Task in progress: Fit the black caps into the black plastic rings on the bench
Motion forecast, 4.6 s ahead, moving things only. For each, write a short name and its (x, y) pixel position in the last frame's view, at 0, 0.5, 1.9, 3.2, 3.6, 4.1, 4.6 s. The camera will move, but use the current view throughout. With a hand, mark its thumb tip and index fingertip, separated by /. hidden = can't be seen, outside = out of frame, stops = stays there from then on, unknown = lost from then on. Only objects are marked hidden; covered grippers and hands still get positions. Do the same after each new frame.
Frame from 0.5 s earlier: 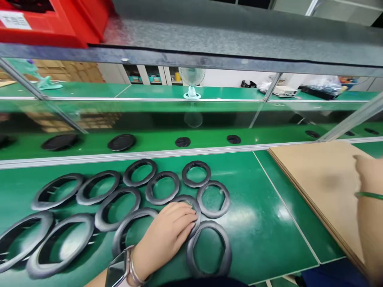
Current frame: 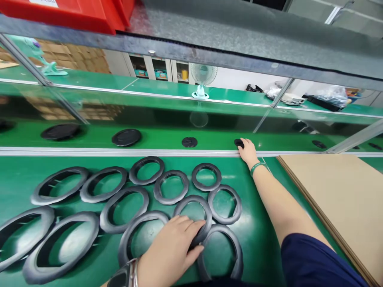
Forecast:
black plastic ring: (192, 218) (188, 211) (192, 203) (194, 208) (192, 208) (193, 205) (194, 211)
round black cap: (189, 142) (189, 142) (197, 201) (195, 208) (194, 207) (195, 205) (194, 211)
left hand: (198, 246)/(207, 224) (191, 223)/(199, 208) (200, 224)/(191, 205) (198, 230)/(188, 203) (197, 227)/(186, 201) (200, 224)/(186, 200) (200, 227)/(184, 199)
right hand: (240, 146)/(241, 139) (208, 141)/(207, 138) (202, 200)/(200, 201) (197, 212)/(199, 209) (200, 211)/(192, 197) (199, 205)/(194, 193) (200, 193)/(200, 190)

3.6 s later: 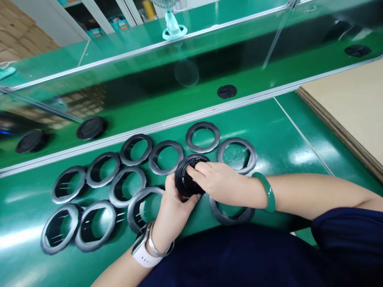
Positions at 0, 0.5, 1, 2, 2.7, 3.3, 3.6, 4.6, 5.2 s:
black plastic ring: (193, 177) (193, 175) (187, 185) (184, 189) (172, 161) (127, 111) (134, 116) stops
round black cap: (193, 176) (193, 175) (190, 182) (187, 187) (176, 158) (128, 110) (134, 114) stops
black plastic ring: (166, 157) (166, 157) (166, 157) (166, 157) (170, 164) (199, 179) (197, 174) (195, 171) (194, 171)
round black cap: (227, 92) (227, 92) (227, 92) (227, 92) (227, 92) (227, 92) (186, 90) (190, 171) (191, 171)
left hand: (200, 194)/(184, 173) (201, 191)/(183, 172) (200, 196)/(180, 172) (190, 187)/(185, 174) (161, 183)/(172, 174) (195, 191)/(199, 183) (198, 191)/(195, 182) (203, 186)/(193, 174) (205, 187)/(190, 170)
right hand: (199, 179)/(188, 169) (195, 175)/(188, 165) (195, 163)/(194, 159) (196, 190)/(192, 172) (199, 145)/(198, 144) (155, 118)/(147, 111) (189, 101)/(187, 98) (196, 167)/(197, 169) (195, 172)/(196, 171)

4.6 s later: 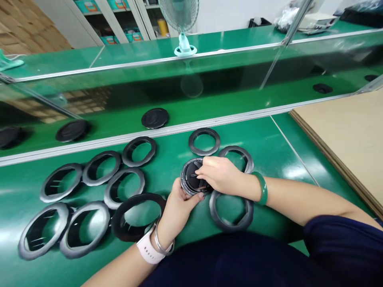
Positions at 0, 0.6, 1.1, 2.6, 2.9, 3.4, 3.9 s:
black plastic ring: (196, 177) (195, 177) (196, 177) (198, 182) (197, 184) (195, 179) (247, 109)
round black cap: (196, 175) (194, 177) (196, 177) (199, 183) (198, 185) (194, 180) (245, 108)
black plastic ring: (231, 208) (231, 208) (231, 208) (231, 208) (231, 208) (231, 208) (209, 184)
left hand: (204, 192)/(194, 180) (205, 194)/(191, 175) (204, 193)/(192, 176) (197, 193)/(188, 176) (192, 188)/(187, 178) (189, 188)/(183, 174) (199, 195)/(203, 194)
right hand: (198, 173)/(199, 175) (198, 177)/(197, 177) (200, 178)/(202, 180) (198, 170)/(204, 168) (197, 178)/(200, 170) (198, 180)/(199, 164) (255, 106)/(253, 104)

